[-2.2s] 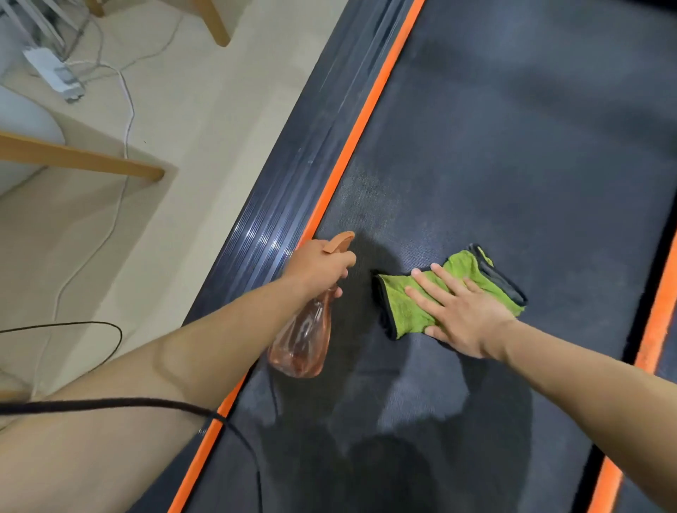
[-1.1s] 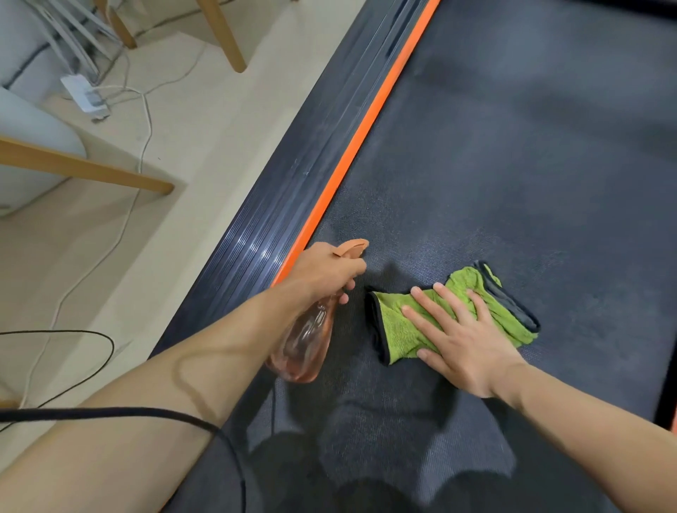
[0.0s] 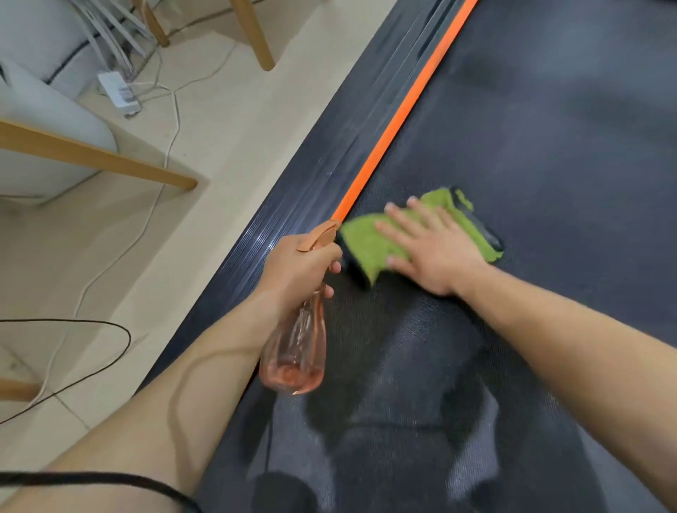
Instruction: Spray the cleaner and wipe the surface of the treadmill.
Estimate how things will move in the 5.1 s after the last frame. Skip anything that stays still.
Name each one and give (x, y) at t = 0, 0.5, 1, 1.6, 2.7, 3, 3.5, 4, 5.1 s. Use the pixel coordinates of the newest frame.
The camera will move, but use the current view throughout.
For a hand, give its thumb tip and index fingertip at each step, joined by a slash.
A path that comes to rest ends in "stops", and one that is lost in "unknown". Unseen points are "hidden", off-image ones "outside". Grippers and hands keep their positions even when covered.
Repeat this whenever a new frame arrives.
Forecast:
orange translucent spray bottle: (300, 323) (320, 360) (381, 370) (452, 360) (528, 355) (503, 356) (570, 393) (530, 423) (349, 388)
green and gray cleaning cloth: (417, 236) (451, 381) (488, 387) (537, 430) outside (629, 414) (584, 491) outside (459, 367)
left hand: (335, 257)/(342, 257) (378, 302)/(370, 307) (456, 327)/(440, 333) (544, 338)/(522, 337) (640, 344)/(602, 330) (606, 339)/(574, 325) outside/(663, 399) (632, 448)/(614, 437) (372, 323)/(377, 309)
right hand: (386, 259)/(380, 224) (423, 419)/(410, 365) (445, 420)/(444, 363) (487, 449)/(497, 391) (648, 300)/outside (582, 423)/(606, 380) (531, 489)/(569, 450) outside/(560, 476) (428, 402)/(417, 351)

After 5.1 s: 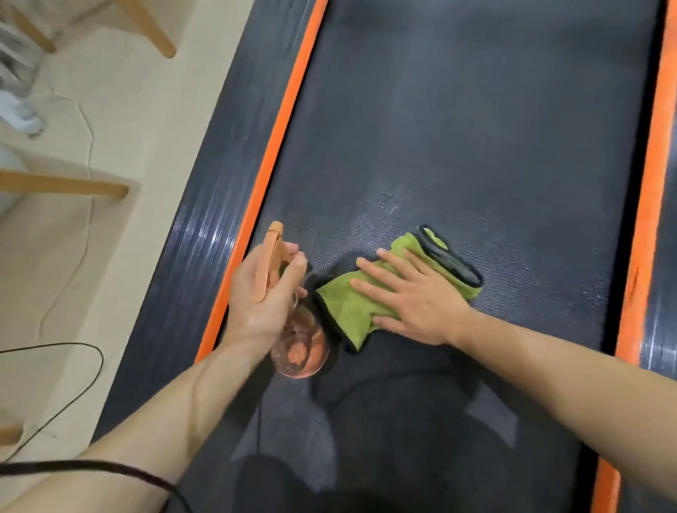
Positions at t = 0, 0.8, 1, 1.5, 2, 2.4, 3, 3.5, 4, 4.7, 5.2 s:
orange translucent spray bottle: (292, 315) (260, 342) (251, 381) (248, 402) (248, 426) (224, 431) (257, 413) (272, 392) (267, 422) (245, 382) (213, 391)
green and gray cleaning cloth: (398, 283) (420, 242) (421, 251) (409, 267) (378, 216) (310, 310) (350, 289) (376, 282) (382, 282) (370, 264) (305, 278)
left hand: (301, 256)/(300, 241) (278, 301)/(289, 262) (264, 340)/(266, 280) (261, 347)/(260, 313) (268, 367)/(271, 357) (234, 379)/(244, 353) (252, 365)/(262, 351) (270, 345)/(277, 337) (259, 369)/(262, 367) (241, 332)/(253, 316) (208, 344)/(218, 330)
right hand: (377, 319)/(361, 281) (386, 255)/(399, 220) (386, 258)/(401, 224) (375, 277)/(391, 241) (347, 228)/(351, 197) (295, 349)/(273, 319) (326, 315)/(318, 279) (353, 300)/(348, 264) (357, 300)/(354, 265) (339, 288)/(337, 251) (276, 312)/(265, 277)

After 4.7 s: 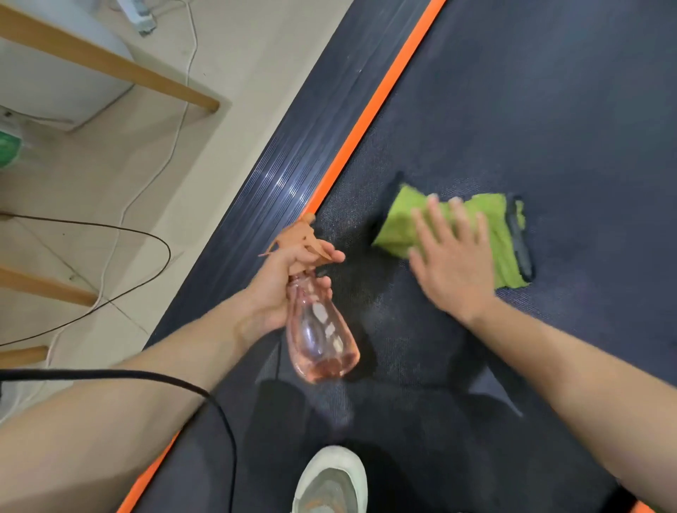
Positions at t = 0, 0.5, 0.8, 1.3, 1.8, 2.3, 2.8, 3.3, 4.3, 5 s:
orange translucent spray bottle: (312, 307) (282, 306) (316, 280) (474, 298) (501, 379) (481, 384) (402, 363) (312, 351) (431, 336) (425, 305)
green and gray cleaning cloth: (455, 233) (383, 230) (444, 265) (553, 376) (556, 426) (548, 429) (497, 406) (474, 294) (568, 369) (609, 341)
left hand: (318, 261)/(333, 250) (285, 264)/(300, 253) (324, 239)/(340, 230) (503, 263)/(524, 264) (573, 376)/(592, 368) (539, 375)/(535, 383) (460, 341)/(456, 345) (361, 310)/(366, 293) (487, 306)/(508, 291) (490, 266)/(501, 234)
right hand: (415, 248)/(423, 211) (345, 255)/(343, 218) (419, 288)/(411, 252) (507, 388)/(525, 344) (513, 433)/(539, 395) (507, 434)/(530, 396) (457, 426)/(461, 378) (445, 315)/(439, 272) (524, 379)/(538, 332) (563, 345)/(588, 309)

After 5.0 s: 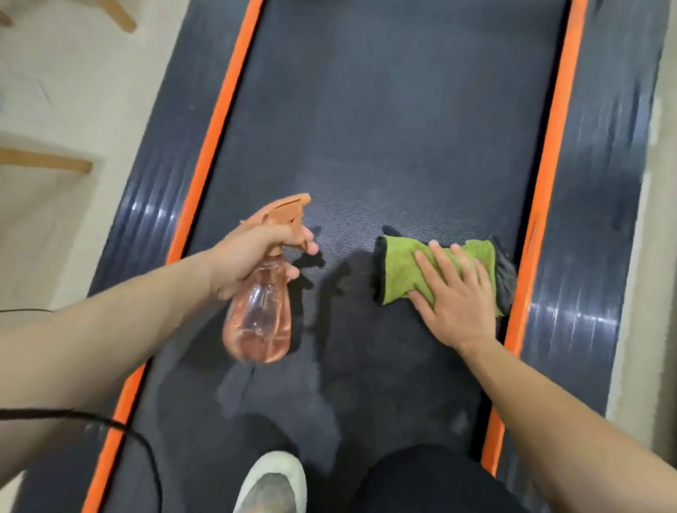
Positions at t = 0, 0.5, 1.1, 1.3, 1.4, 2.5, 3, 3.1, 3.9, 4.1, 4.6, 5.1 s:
orange translucent spray bottle: (267, 286) (171, 344) (163, 424) (161, 420) (157, 417) (151, 414) (86, 432) (80, 424) (151, 421) (211, 419) (285, 439) (330, 444)
green and gray cleaning cloth: (442, 273) (441, 271) (306, 329) (293, 337) (293, 338) (276, 380) (248, 267) (230, 311) (266, 403) (371, 365) (402, 451) (393, 491)
left hand: (303, 238)/(314, 211) (191, 296)/(203, 267) (178, 375)/(183, 338) (184, 370)/(189, 334) (180, 370)/(186, 337) (174, 362)/(178, 336) (118, 375)/(135, 359) (108, 363)/(117, 360) (190, 373)/(203, 360) (251, 380)/(259, 377) (339, 424)/(346, 417) (391, 438)/(393, 433)
right hand: (414, 288)/(424, 253) (415, 287)/(425, 253) (280, 355)/(280, 316) (272, 373)/(266, 333) (270, 372)/(265, 332) (252, 398)/(260, 361) (209, 283)/(225, 246) (196, 339)/(201, 298) (246, 435)/(232, 395) (341, 379)/(358, 340) (371, 466)/(388, 421) (365, 511)/(364, 463)

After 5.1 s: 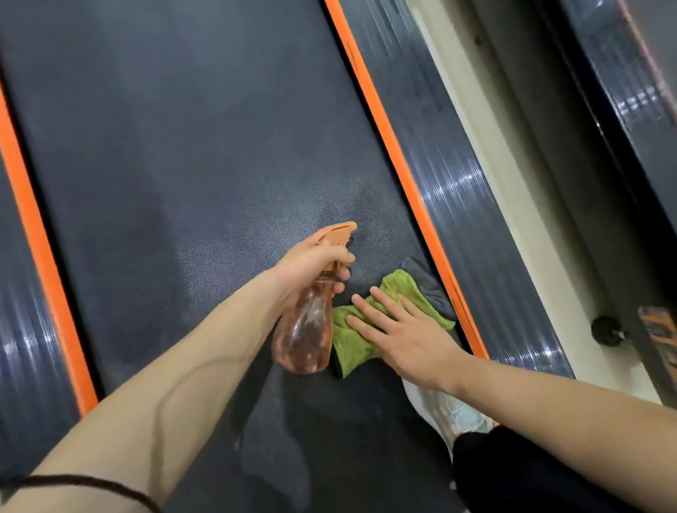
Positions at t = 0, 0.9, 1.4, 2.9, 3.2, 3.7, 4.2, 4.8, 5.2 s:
orange translucent spray bottle: (312, 301) (304, 294) (183, 356) (205, 384) (177, 444) outside outside outside outside
green and gray cleaning cloth: (389, 315) (388, 314) (347, 192) (311, 344) (310, 342) (310, 344) (283, 423) (253, 416) (215, 448)
left hand: (352, 258)/(352, 255) (336, 245)/(332, 251) (217, 293)/(220, 264) (245, 317)/(248, 317) (221, 362)/(226, 340) (179, 445)/(173, 407) (177, 472)/(174, 481) (139, 496)/(142, 505) outside
right hand: (382, 347)/(357, 314) (373, 339)/(353, 311) (323, 202)/(331, 170) (317, 392)/(266, 359) (318, 392)/(266, 358) (315, 392)/(266, 356) (257, 473)/(237, 425) (219, 447)/(212, 399) (194, 509)/(173, 463)

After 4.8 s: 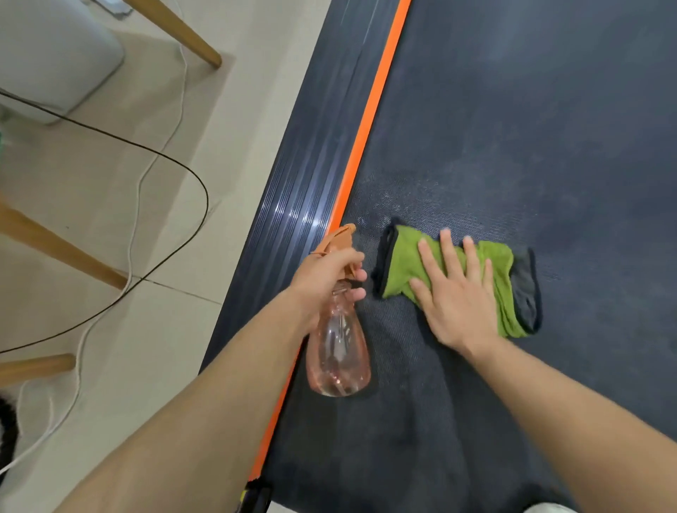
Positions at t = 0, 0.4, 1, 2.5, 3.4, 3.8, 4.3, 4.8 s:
orange translucent spray bottle: (337, 317) (293, 328) (325, 368) (595, 356) (493, 337) (479, 379) (438, 414) (348, 377)
green and gray cleaning cloth: (458, 277) (403, 281) (423, 346) (637, 411) (613, 282) (569, 410) (539, 450) (519, 306)
left hand: (362, 256)/(361, 263) (325, 264)/(325, 267) (368, 305)/(370, 292) (671, 328)/(668, 325) (548, 286)/(537, 275) (515, 324)/(510, 321) (471, 356)/(471, 332) (371, 319)/(367, 302)
right hand: (416, 279)/(425, 243) (359, 311)/(360, 269) (381, 376)/(384, 327) (602, 399)/(628, 365) (561, 287)/(592, 251) (523, 408)/(549, 372) (494, 451)/(518, 409) (474, 302)/(503, 271)

